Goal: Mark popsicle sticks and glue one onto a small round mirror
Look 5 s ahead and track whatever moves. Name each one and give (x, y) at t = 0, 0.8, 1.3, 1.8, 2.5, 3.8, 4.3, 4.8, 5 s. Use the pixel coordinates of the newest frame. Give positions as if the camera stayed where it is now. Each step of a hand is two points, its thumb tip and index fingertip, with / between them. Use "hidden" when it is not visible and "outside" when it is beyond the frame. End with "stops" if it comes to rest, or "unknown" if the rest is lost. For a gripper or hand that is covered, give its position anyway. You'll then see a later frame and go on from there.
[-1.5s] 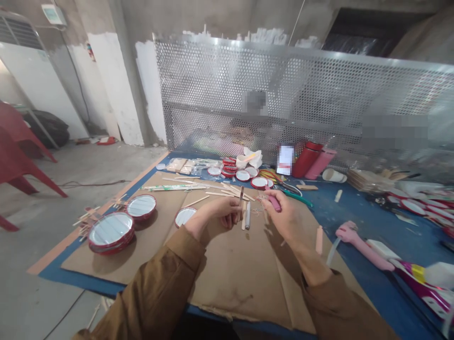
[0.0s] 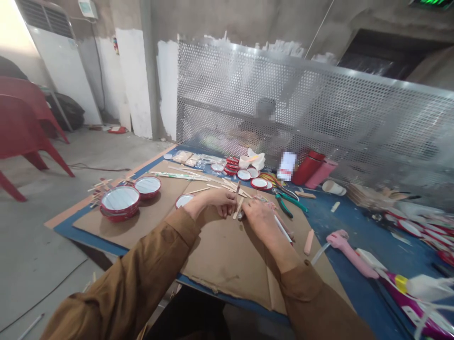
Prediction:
pink utility knife: (269, 219) (261, 214) stops
white marker pen: (242, 212) (251, 206) (246, 206) (245, 208) (245, 207) (279, 201) (252, 204) stops
right hand: (249, 210)/(243, 211) (247, 199)/(248, 201) (239, 201)/(239, 206) (237, 202)/(237, 211) (237, 201)/(236, 209) (273, 188)/(269, 191) (247, 196)/(246, 194) stops

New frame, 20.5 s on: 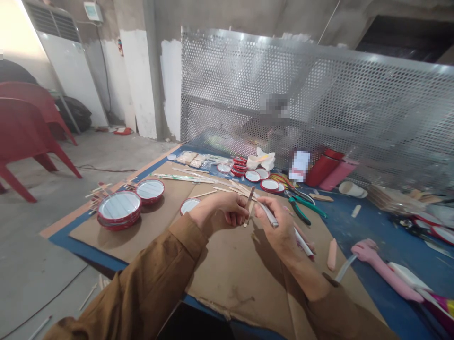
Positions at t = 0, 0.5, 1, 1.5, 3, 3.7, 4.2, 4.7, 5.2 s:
white marker pen: (268, 213) (269, 214) (268, 214) (267, 213) (274, 212) (272, 213) (290, 213) (279, 220) (274, 221)
right hand: (257, 206)/(257, 202) (257, 206)/(257, 203) (256, 207)/(255, 203) (256, 206)/(255, 201) (265, 205)/(262, 201) (262, 207)/(257, 208) (273, 203)/(268, 204) (265, 207)/(257, 213) (261, 209)/(255, 215)

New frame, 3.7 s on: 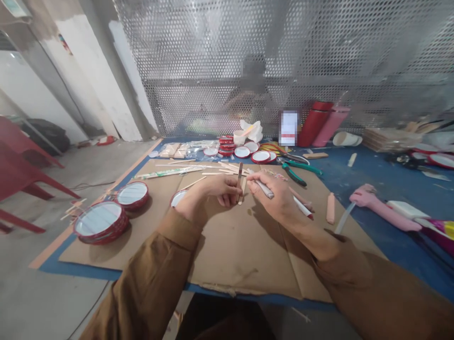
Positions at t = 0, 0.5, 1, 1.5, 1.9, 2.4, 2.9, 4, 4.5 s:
white marker pen: (262, 186) (278, 181) (269, 191) (265, 194) (266, 194) (260, 195) stops
right hand: (251, 183)/(247, 184) (258, 175)/(255, 178) (251, 182)/(247, 190) (248, 185)/(246, 192) (249, 185)/(245, 191) (244, 189)/(241, 192) stops

